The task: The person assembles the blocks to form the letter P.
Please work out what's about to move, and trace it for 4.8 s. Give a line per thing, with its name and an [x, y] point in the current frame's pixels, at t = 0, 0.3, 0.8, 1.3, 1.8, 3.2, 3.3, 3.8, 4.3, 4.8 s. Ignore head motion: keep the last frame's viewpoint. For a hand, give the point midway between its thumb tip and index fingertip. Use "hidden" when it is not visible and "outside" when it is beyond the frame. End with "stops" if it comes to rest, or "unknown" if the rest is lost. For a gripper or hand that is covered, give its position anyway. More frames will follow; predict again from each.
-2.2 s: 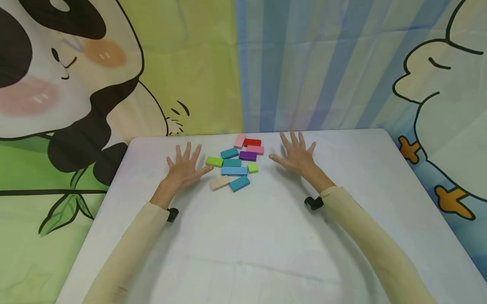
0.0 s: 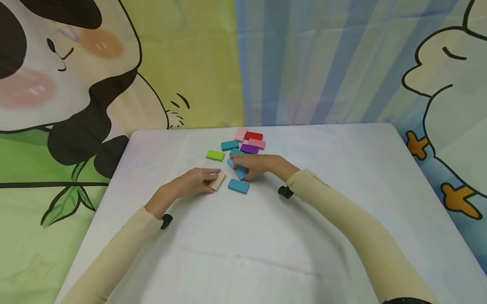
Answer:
natural wood block: [218, 181] [214, 183] [156, 201] [152, 207] stops
long light blue block: [237, 169] [235, 169] [185, 167] [161, 181] stops
lime green rectangular block: [215, 155] [215, 155] [215, 155] [215, 155] [215, 155] [214, 159] [214, 159] [195, 161] [169, 165] [170, 164]
left hand: [215, 184] [210, 187] [149, 204] [147, 211] [147, 210] [155, 197] [153, 197] [153, 194] stops
right hand: [237, 176] [233, 176] [179, 171] [154, 185] [158, 186] [208, 161] [209, 161] [192, 163] [166, 167] [166, 167]

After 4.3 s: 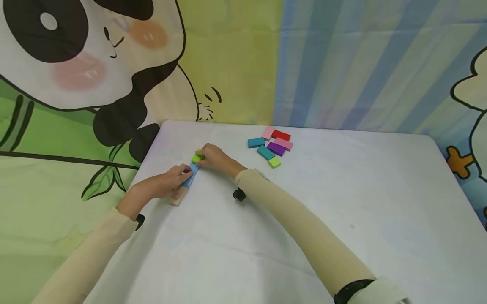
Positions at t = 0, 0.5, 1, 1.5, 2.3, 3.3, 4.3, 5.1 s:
teal block: [266, 153] [266, 153] [266, 153] [266, 153] [264, 155] [260, 154] [254, 146] [205, 145]
right hand: [194, 159] [194, 158] [197, 157] [209, 154] [267, 160] [254, 154] [250, 150] [204, 148]

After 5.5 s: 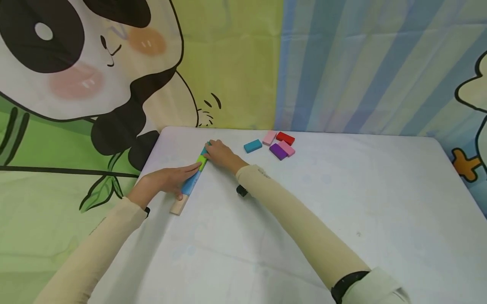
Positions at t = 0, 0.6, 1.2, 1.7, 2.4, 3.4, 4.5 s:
teal block: [264, 192] [264, 192] [264, 194] [258, 193] [214, 136] stops
purple block: [278, 152] [278, 152] [278, 152] [278, 152] [278, 152] [281, 153] [240, 138]
right hand: [203, 151] [242, 166] [259, 185] [254, 191] [211, 137] [273, 154] [236, 139]

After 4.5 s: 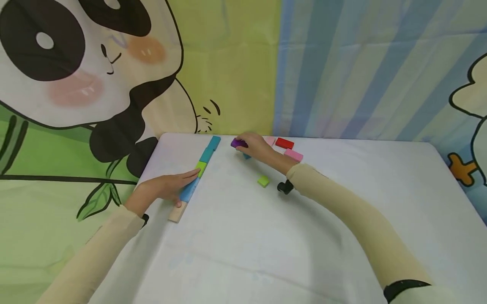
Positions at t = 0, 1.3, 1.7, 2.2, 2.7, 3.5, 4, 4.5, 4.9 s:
teal block: [248, 155] [248, 155] [248, 155] [248, 155] [248, 155] [248, 155] [248, 155] [264, 156] [266, 160]
purple block: [239, 144] [226, 143] stops
red block: [285, 144] hidden [290, 142] [238, 153] stops
right hand: [235, 145] [256, 141] [285, 144] [236, 154] [236, 160] [234, 157] [238, 151] [262, 157] [261, 163]

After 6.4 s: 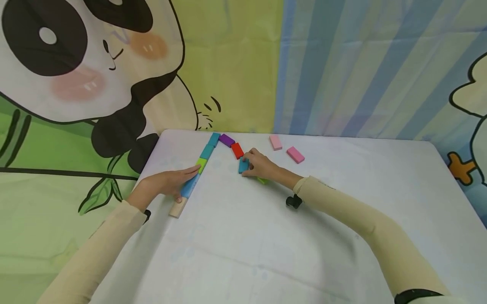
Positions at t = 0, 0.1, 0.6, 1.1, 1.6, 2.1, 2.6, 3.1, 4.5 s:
bright pink block: [295, 155] [295, 155] [292, 153] [299, 161] [251, 177] [238, 189] [236, 185] stops
pale pink block: [275, 142] [275, 142] [275, 142] [275, 142] [275, 142] [275, 142] [275, 142] [275, 142] [219, 175]
right hand: [240, 168] [239, 168] [280, 156] [293, 162] [248, 179] [233, 193] [235, 186] [238, 183] [222, 177]

